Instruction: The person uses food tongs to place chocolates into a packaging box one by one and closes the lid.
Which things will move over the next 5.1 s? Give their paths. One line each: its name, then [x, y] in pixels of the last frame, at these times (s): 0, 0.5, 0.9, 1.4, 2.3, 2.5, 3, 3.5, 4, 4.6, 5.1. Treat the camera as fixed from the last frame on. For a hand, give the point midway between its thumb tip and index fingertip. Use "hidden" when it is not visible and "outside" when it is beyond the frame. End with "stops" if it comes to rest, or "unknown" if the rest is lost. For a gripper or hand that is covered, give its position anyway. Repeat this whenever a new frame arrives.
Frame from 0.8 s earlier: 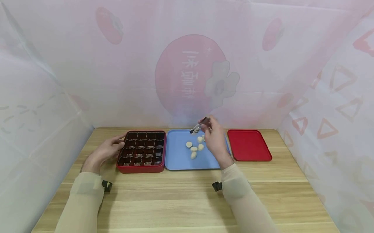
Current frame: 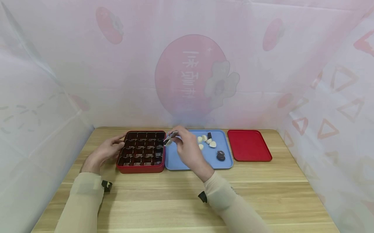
small metal food tongs: [171, 138] [156, 148] [151, 152] [150, 155] [179, 140] [180, 142] [183, 141] [191, 137] [191, 137] [178, 136] [159, 145]
dark heart-shaped chocolate: [165, 143] [152, 152] [146, 157] [144, 162] [175, 147] [176, 150] [179, 150] [182, 150] stops
round white chocolate: [189, 144] [189, 144] [189, 144] [189, 144] [189, 144] [189, 144] [189, 144] [189, 144] [189, 144] [174, 142] [155, 151]
right hand: [165, 136] [152, 144] [148, 149] [146, 152] [173, 135] [174, 137] [178, 134] [185, 131] [186, 132] [173, 133] [155, 142]

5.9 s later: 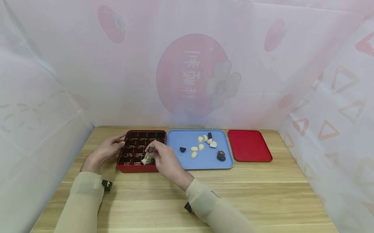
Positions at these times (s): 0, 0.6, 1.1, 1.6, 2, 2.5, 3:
small metal food tongs: [149, 155] [159, 148] [181, 139] [195, 138] [198, 140] [198, 137] [189, 136]
oval white chocolate: [195, 149] [195, 149] [195, 149] [195, 149] [195, 149] [195, 148] [184, 144]
right hand: [144, 151] [153, 142] [176, 134] [189, 133] [192, 135] [194, 134] [187, 131]

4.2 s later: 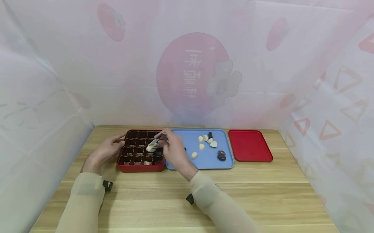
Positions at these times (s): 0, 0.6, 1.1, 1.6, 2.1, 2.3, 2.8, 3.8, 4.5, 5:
small metal food tongs: [156, 142] [154, 145] [167, 140] [188, 141] [197, 145] [197, 144] [196, 146] [185, 138] [165, 135] [154, 136]
oval white chocolate: [194, 155] [194, 155] [194, 155] [194, 155] [194, 155] [194, 155] [194, 157] [181, 147] [161, 142] [151, 142]
right hand: [153, 139] [151, 140] [164, 136] [182, 135] [191, 139] [191, 140] [190, 142] [181, 134] [162, 131] [151, 132]

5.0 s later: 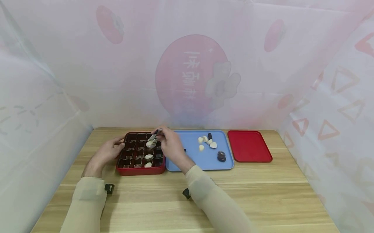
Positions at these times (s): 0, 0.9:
small metal food tongs: [154, 138] [169, 136]
right hand: [151, 134] [163, 131]

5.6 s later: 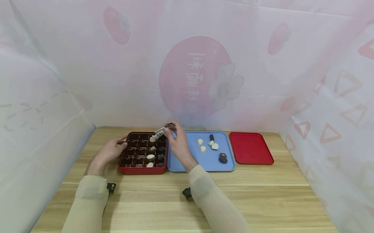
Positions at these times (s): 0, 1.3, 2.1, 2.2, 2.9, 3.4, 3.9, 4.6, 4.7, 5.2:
small metal food tongs: [161, 133] [186, 142] [187, 144] [186, 142] [164, 146] [148, 151] [141, 159] [163, 145] [168, 141] [191, 130]
dark heart-shaped chocolate: [184, 151] [184, 151] [182, 149] [181, 147] [159, 152] [143, 157] [137, 163] stops
right hand: [160, 127] [180, 136] [181, 137] [180, 137] [159, 141] [144, 148] [136, 154] [159, 139] [164, 136] [187, 125]

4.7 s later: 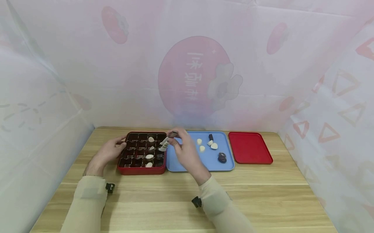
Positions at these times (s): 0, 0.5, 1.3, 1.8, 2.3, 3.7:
small metal food tongs: [167, 141] [191, 130] [212, 126] [215, 128] [214, 131] [193, 129]
dark rectangular chocolate: [211, 137] [211, 137] [211, 137] [211, 137] [211, 138] [187, 134]
right hand: [163, 136] [186, 125] [208, 121] [212, 122] [210, 125] [190, 124]

